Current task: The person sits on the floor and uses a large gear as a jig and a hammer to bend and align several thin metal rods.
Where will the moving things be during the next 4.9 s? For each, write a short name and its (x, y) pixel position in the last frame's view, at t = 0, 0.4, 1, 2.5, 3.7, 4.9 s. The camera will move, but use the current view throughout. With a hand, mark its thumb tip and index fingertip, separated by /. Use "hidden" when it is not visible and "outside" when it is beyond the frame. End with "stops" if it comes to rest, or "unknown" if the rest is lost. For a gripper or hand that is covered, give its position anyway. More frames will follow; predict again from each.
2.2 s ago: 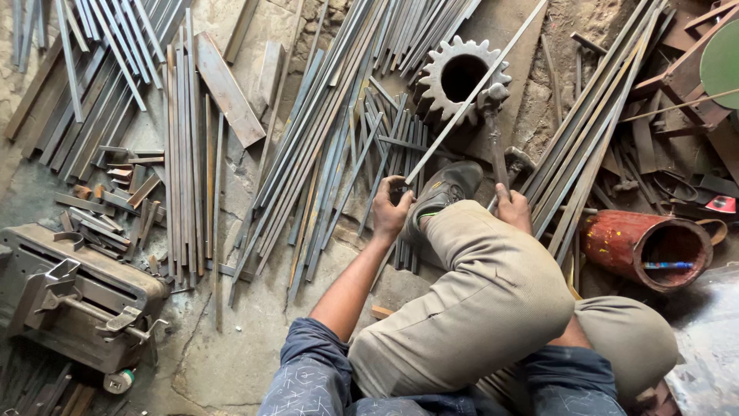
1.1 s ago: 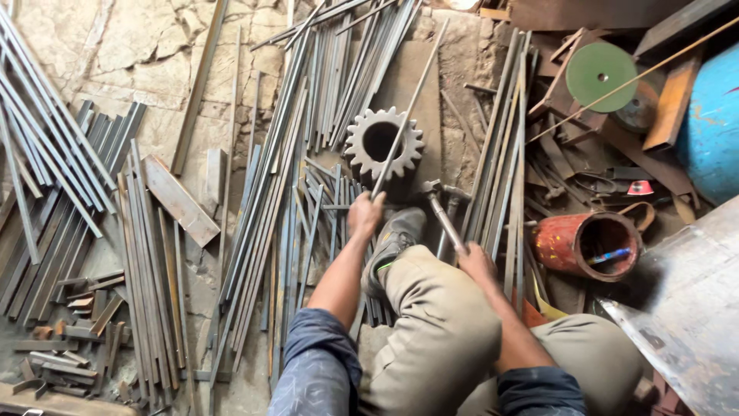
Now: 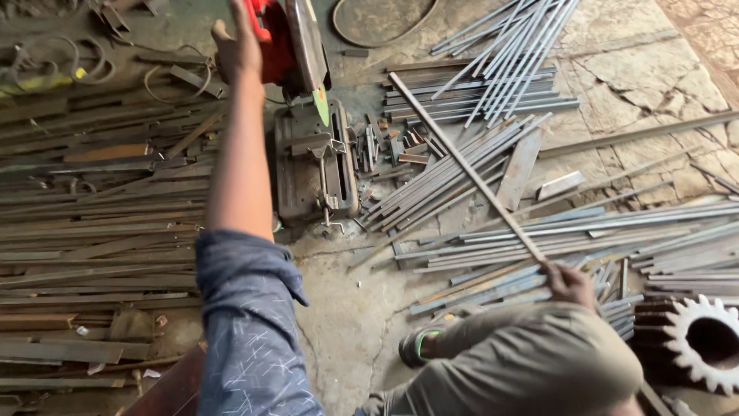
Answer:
thin square metal rod: (479, 185) (444, 213) (431, 204) (493, 267) (630, 358) outside
hammer: (654, 400) (654, 400) (654, 400) (654, 400) (654, 400) outside
left hand: (244, 5)/(212, 15) outside/(258, 3) (268, 94)/(263, 96) (315, 160)/(331, 161) (464, 314)/(461, 308) (718, 404)/outside
right hand: (548, 264)/(544, 262) (498, 273)/(492, 284) (472, 259)/(463, 270) (494, 273)/(495, 259) outside outside

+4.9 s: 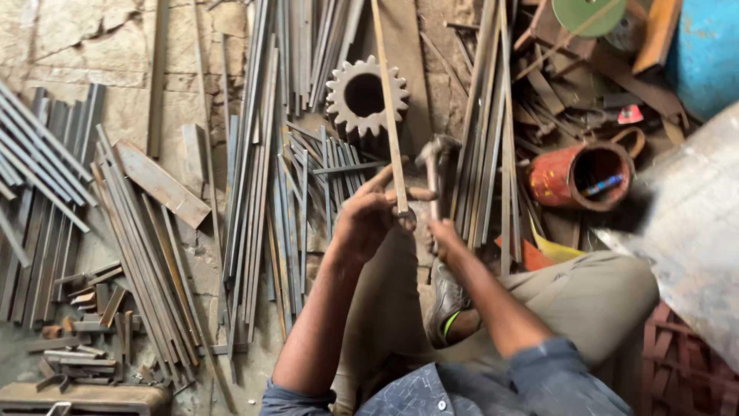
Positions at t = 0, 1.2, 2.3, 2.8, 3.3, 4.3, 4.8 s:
thin square metal rod: (388, 98) (357, 102) (391, 76) (387, 82) (381, 105) (401, 100) (411, 76)
hammer: (433, 187) (486, 137) (440, 220) (439, 169) (439, 97) (398, 128) (400, 124)
left hand: (387, 199)/(407, 160) (351, 190)/(373, 154) (400, 113)/(437, 128) (390, 126)/(425, 146) (362, 226)/(371, 235) (413, 140)/(434, 148) (419, 104)/(449, 119)
right hand: (426, 221)/(427, 229) (464, 176)/(474, 173) (432, 221)/(435, 221) (436, 222)/(437, 222) (458, 161)/(450, 171) (429, 174)/(435, 173) (450, 171)/(445, 180)

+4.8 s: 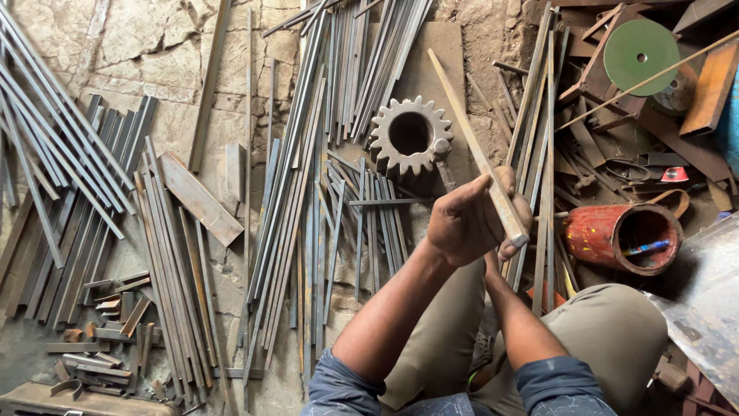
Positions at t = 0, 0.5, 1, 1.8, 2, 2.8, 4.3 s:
thin square metal rod: (473, 144) (414, 138) (395, 193) (409, 164) (429, 161) (473, 120) (400, 166)
hammer: (446, 176) (458, 179) (475, 143) (448, 187) (440, 174) (446, 181) (448, 159)
left hand: (478, 172)/(507, 190) (401, 208)/(405, 223) (362, 296)/(361, 298) (412, 221)/(411, 226) (439, 220)/(452, 209) (490, 160)/(523, 191) (370, 278)/(364, 286)
right hand: (482, 219)/(476, 225) (474, 216)/(466, 239) (478, 186)/(467, 198) (456, 221)/(455, 236) (456, 222)/(452, 239) (466, 221)/(458, 237) (455, 192)/(461, 212)

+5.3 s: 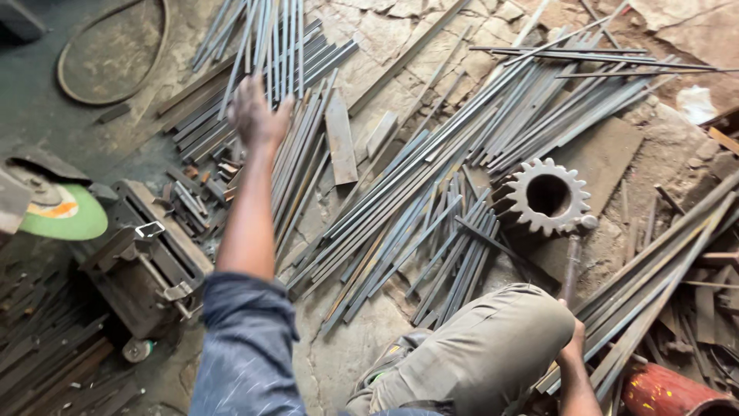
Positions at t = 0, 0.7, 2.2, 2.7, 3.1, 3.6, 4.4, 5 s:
hammer: (572, 266) (579, 278) (604, 280) (616, 294) (559, 336) (561, 319) (576, 328) outside
thin square metal rod: hidden hidden (502, 224) (568, 212) (677, 277) outside (607, 269) (633, 213)
left hand: (290, 99)/(256, 70) (411, 208)/(396, 188) (436, 268)/(426, 270) (500, 246)/(485, 245) (633, 318)/(657, 313) outside (518, 322)/(501, 337) (531, 269)/(516, 278)
right hand: (560, 297)/(548, 309) (569, 313)/(555, 334) (606, 302)/(575, 318) (612, 320)/(584, 330) (566, 337)/(543, 351) (560, 345)/(551, 332) (553, 370)/(539, 372) (708, 398)/(665, 360)

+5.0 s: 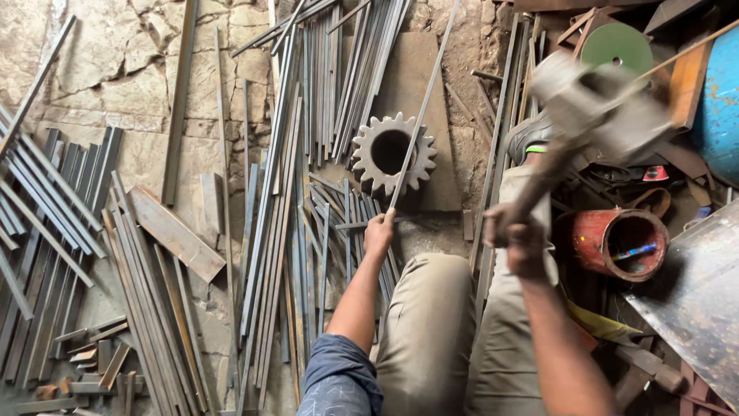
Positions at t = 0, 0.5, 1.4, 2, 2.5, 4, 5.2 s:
hammer: (548, 168) (485, 144) (434, 181) (433, 179) (447, 200) (444, 178) (426, 202)
thin square metal rod: (423, 110) (416, 120) (445, 152) (481, 126) (399, 159) (347, 276) (469, 138)
left hand: (391, 208)/(390, 220) (383, 227)/(383, 240) (448, 219)/(462, 229) (491, 178)/(520, 195) (389, 204)/(385, 216) (315, 361)/(311, 366) (497, 202)/(542, 193)
right hand: (520, 232)/(491, 219) (488, 201)/(472, 208) (462, 235)/(458, 250) (462, 249)/(465, 250) (466, 233)/(463, 256) (447, 211)/(458, 223) (460, 243)/(464, 237)

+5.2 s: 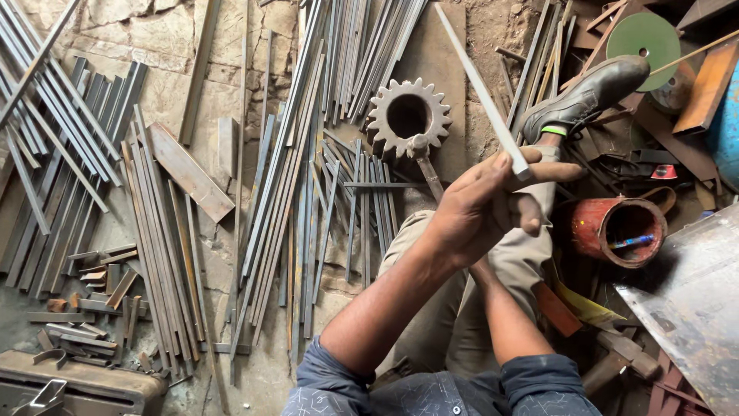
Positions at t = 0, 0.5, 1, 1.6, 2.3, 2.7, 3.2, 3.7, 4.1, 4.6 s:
hammer: (431, 178) (428, 159) (495, 160) (460, 152) (442, 167) (447, 173) (465, 166) (487, 157) (446, 154) (435, 164)
thin square metal rod: (480, 90) (451, 107) (416, 137) (402, 160) (471, 130) (497, 128) (462, 137) (406, 149) (379, 205) (334, 140)
left hand: (499, 156)/(545, 154) (439, 156)/(475, 161) (369, 250)/(371, 256) (350, 290)/(354, 296) (477, 180)/(503, 156) (501, 159)/(524, 181) (441, 137)/(480, 154) (361, 247)/(361, 255) (335, 296)/(334, 306) (329, 206)/(335, 226)
right hand: (459, 221)/(464, 217) (452, 242)/(461, 218) (498, 210)/(491, 220) (460, 190)/(457, 215) (468, 225)/(475, 212) (463, 228)/(464, 224) (463, 223)/(462, 235) (491, 201)/(481, 222) (454, 184)/(460, 199) (441, 195)/(445, 206)

